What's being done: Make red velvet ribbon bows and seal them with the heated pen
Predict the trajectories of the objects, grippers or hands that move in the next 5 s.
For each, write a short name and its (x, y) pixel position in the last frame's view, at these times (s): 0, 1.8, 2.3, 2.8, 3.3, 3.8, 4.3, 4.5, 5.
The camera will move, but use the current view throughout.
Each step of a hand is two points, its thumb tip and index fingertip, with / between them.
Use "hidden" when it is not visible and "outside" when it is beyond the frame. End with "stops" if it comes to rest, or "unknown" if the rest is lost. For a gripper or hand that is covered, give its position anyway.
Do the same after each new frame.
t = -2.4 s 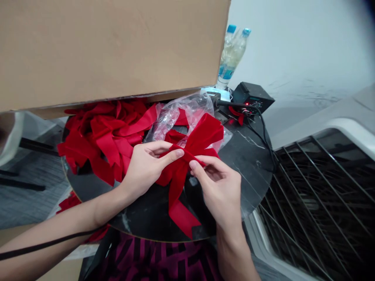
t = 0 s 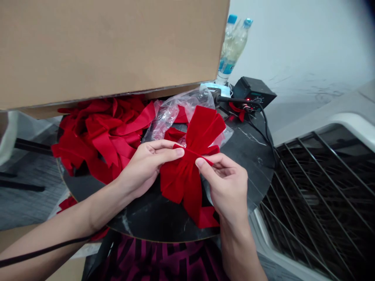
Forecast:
red velvet bow: (190, 156) (185, 174) (182, 161) (177, 154) (176, 158) (176, 159) (181, 167) (181, 172) (178, 172)
short red velvet strip: (190, 155) (185, 174) hidden hidden hidden hidden hidden hidden (178, 170)
left hand: (186, 153)/(182, 147) (185, 169)/(179, 184) (182, 164)/(177, 161) (176, 158)/(172, 153) (177, 154)/(174, 156) (178, 155)/(172, 160) (181, 166)/(181, 169) (183, 170)/(182, 175) (184, 176)/(191, 168)

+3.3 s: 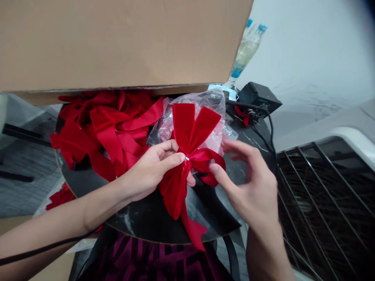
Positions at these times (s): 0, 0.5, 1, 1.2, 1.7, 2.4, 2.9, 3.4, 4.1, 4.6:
red velvet bow: (187, 159) (187, 161) (190, 169) (191, 175) (188, 174) (186, 169) (187, 170) (189, 162) (184, 149) (178, 141)
short red velvet strip: hidden hidden hidden hidden (188, 172) (188, 166) (188, 169) (191, 164) (185, 151) (178, 143)
left hand: (188, 156)/(184, 157) (188, 157)/(182, 161) (190, 167)/(189, 171) (192, 172)/(191, 177) (195, 178)/(200, 171) (190, 179)/(196, 163) (192, 176)/(197, 168) (190, 165)/(190, 157) (187, 146)/(182, 139) (180, 141)/(179, 140)
right hand: (212, 168)/(218, 151) (224, 187)/(219, 174) (215, 191)/(200, 184) (213, 188)/(198, 184) (203, 182)/(193, 180) (191, 167)/(187, 166) (193, 167)/(188, 169) (199, 171)/(197, 169) (185, 167)/(181, 162) (176, 185)/(178, 179)

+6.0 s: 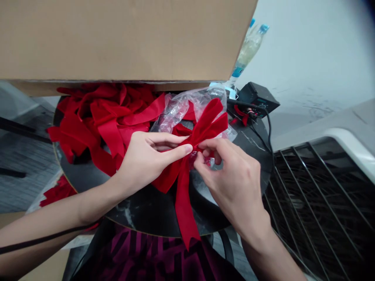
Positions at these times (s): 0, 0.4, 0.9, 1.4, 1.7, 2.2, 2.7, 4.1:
red velvet bow: (191, 145) (191, 144) (189, 141) (188, 145) (187, 142) (183, 144) (182, 152) (180, 153)
short red velvet strip: (193, 146) (194, 146) (190, 143) (188, 147) (187, 143) (183, 146) (182, 152) (180, 153)
black corded heated pen: (241, 103) (241, 103) (241, 103) (241, 103) (241, 103) (264, 101) (238, 153) (226, 156)
left hand: (192, 148)/(191, 139) (191, 148)/(189, 137) (189, 143)/(181, 124) (188, 147)/(189, 146) (187, 143)/(189, 141) (183, 145)/(189, 142) (182, 151)/(186, 148) (179, 154)/(186, 149)
right hand: (202, 154)/(199, 151) (201, 151)/(201, 151) (194, 157)/(193, 162) (237, 135)/(229, 148) (233, 106)/(235, 113) (258, 102)/(259, 99) (237, 158)/(236, 151) (222, 165)/(221, 164)

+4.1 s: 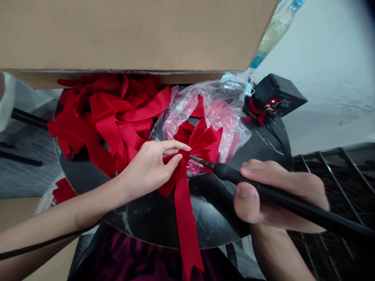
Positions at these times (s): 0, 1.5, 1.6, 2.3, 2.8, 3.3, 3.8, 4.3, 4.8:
red velvet bow: (185, 155) (185, 153) (186, 152) (185, 150) (187, 155) (192, 185) (184, 155) (91, 180) (31, 196)
black corded heated pen: (264, 190) (356, 122) (330, 103) (262, 97) (259, 96) stops
left hand: (184, 156)/(192, 150) (183, 153)/(189, 149) (184, 154)/(189, 148) (184, 151)/(190, 145) (186, 156)/(171, 142) (165, 141)/(168, 137) (148, 175)/(154, 136) unknown
right hand: (237, 176)/(237, 177) (357, 123)/(357, 122) (336, 100)/(336, 108) (247, 93)/(249, 93) (255, 121)/(256, 118) (207, 171)/(197, 155) (205, 166)/(197, 133) (148, 120)/(145, 116) (114, 104)/(102, 103)

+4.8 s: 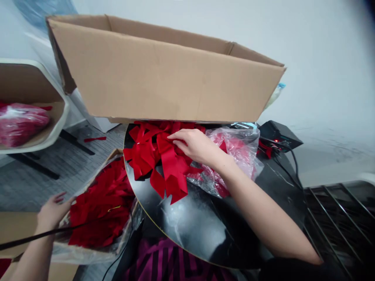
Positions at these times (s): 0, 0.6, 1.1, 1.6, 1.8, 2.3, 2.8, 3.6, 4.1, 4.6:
red velvet bow: (173, 152) (199, 118) (304, 118) (204, 186) (220, 206) (229, 201) (229, 201) (229, 201) (227, 205) (259, 198)
short red velvet strip: hidden hidden hidden hidden (220, 160) (242, 157) (240, 158) (239, 167) (262, 196) (259, 218)
red velvet bow: (139, 146) (161, 157) (171, 150) (152, 146) stops
left hand: (86, 200)/(73, 203) (167, 157)/(169, 138) (175, 132)/(177, 140) (211, 192)/(214, 189) (228, 212)/(232, 204) (238, 161)/(234, 153) (239, 161)/(239, 153) (237, 167)/(238, 156) (230, 212)/(227, 200) (263, 209)/(252, 188)
right hand: (179, 140)/(168, 138) (229, 110)/(228, 111) outside (228, 164)/(223, 156) (231, 155)/(225, 154) (249, 162)/(252, 143) (243, 164)/(247, 160) (242, 169)/(237, 166) (273, 202)/(270, 205) (272, 225)/(266, 228)

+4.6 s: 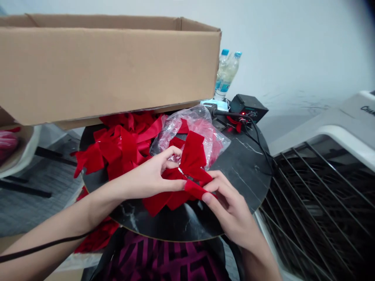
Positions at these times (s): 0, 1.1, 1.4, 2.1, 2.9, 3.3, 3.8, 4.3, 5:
red velvet bow: (180, 171) (183, 158) (187, 163) (182, 156) (185, 157) (187, 159) (187, 157) (186, 157) (189, 159)
short red velvet strip: (196, 190) (243, 147) (185, 159) (185, 159) (186, 158) (189, 160) (188, 158) (188, 157) (192, 160)
left hand: (190, 180)/(186, 163) (184, 155)/(189, 152) (187, 161)/(182, 160) (182, 152)/(179, 155) (186, 154)/(183, 153) (186, 152)/(185, 156) (184, 151)/(183, 152) (183, 150)/(182, 152) (189, 154)/(187, 154)
right hand: (206, 194)/(203, 198) (238, 155)/(234, 154) (190, 166)/(187, 172) (189, 164)/(188, 169) (192, 164)/(193, 170) (194, 164)/(196, 173) (196, 164)/(195, 168) (193, 164)/(195, 167) (197, 163)/(200, 170)

